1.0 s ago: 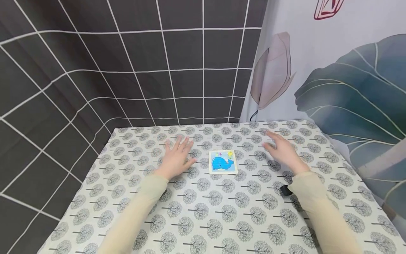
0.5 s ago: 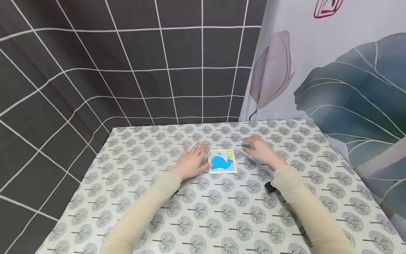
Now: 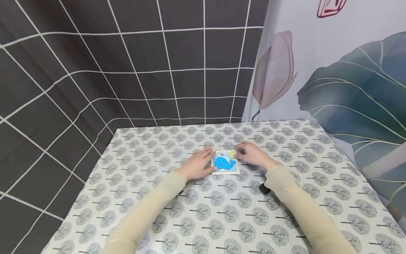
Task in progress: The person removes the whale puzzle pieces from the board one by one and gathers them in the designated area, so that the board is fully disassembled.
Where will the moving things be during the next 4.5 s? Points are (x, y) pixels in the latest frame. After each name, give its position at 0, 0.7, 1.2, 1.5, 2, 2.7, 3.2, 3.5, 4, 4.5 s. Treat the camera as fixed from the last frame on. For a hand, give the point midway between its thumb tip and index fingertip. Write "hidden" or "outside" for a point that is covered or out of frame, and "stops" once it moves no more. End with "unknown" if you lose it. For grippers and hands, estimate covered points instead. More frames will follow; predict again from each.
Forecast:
yellow sun puzzle piece: (232, 153) (233, 153) (232, 153) (232, 154) (232, 153) (231, 153) (231, 152) (231, 153) (235, 149) (252, 143)
right hand: (237, 151) (236, 154) (236, 155) (236, 155) (236, 155) (235, 153) (234, 153) (236, 153) (239, 149) (258, 141)

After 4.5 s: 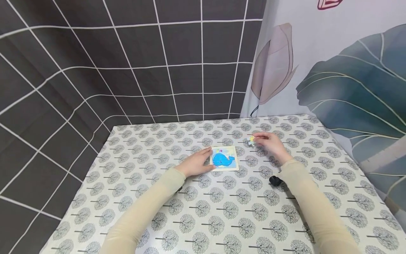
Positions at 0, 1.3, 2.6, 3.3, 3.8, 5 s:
yellow sun puzzle piece: (251, 140) (303, 137) stops
right hand: (257, 138) (310, 136) (308, 139) (312, 136) (289, 134) (231, 150)

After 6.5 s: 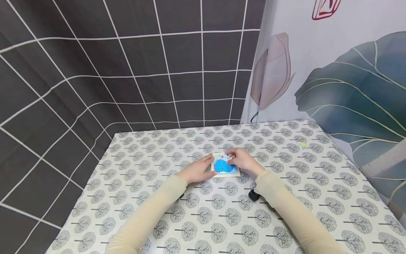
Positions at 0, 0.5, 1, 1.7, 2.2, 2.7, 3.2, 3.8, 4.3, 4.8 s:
puzzle piece with purple spot: (223, 157) (223, 156) (223, 157) (224, 156) (224, 156) (226, 154) (256, 147) (276, 145) (286, 144) (288, 144)
right hand: (229, 159) (229, 159) (229, 159) (228, 159) (227, 158) (231, 153) (261, 144) (283, 144) (294, 143) (294, 143)

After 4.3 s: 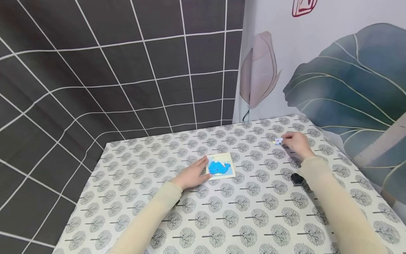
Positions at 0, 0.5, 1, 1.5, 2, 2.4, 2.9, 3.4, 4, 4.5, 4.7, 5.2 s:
right hand: (286, 139) (286, 139) (287, 139) (287, 140) (299, 133) (288, 137) (259, 143) (237, 151) (222, 156) (217, 158) stops

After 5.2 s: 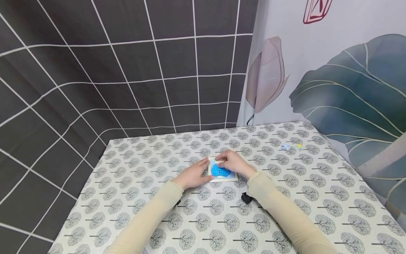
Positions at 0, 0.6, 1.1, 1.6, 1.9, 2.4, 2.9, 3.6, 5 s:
light blue corner puzzle piece: (213, 162) (214, 161) (214, 162) (214, 162) (214, 162) (214, 161) (214, 162) (213, 161) (247, 149)
right hand: (219, 163) (219, 164) (218, 164) (219, 164) (218, 164) (218, 164) (217, 163) (218, 161) (252, 146)

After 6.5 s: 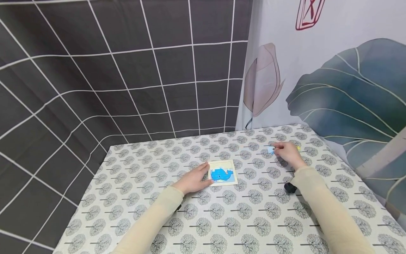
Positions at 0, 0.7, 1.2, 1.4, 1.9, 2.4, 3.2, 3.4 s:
right hand: (278, 148) (277, 148) (278, 149) (277, 149) (277, 148) (276, 148) (254, 152) (248, 156)

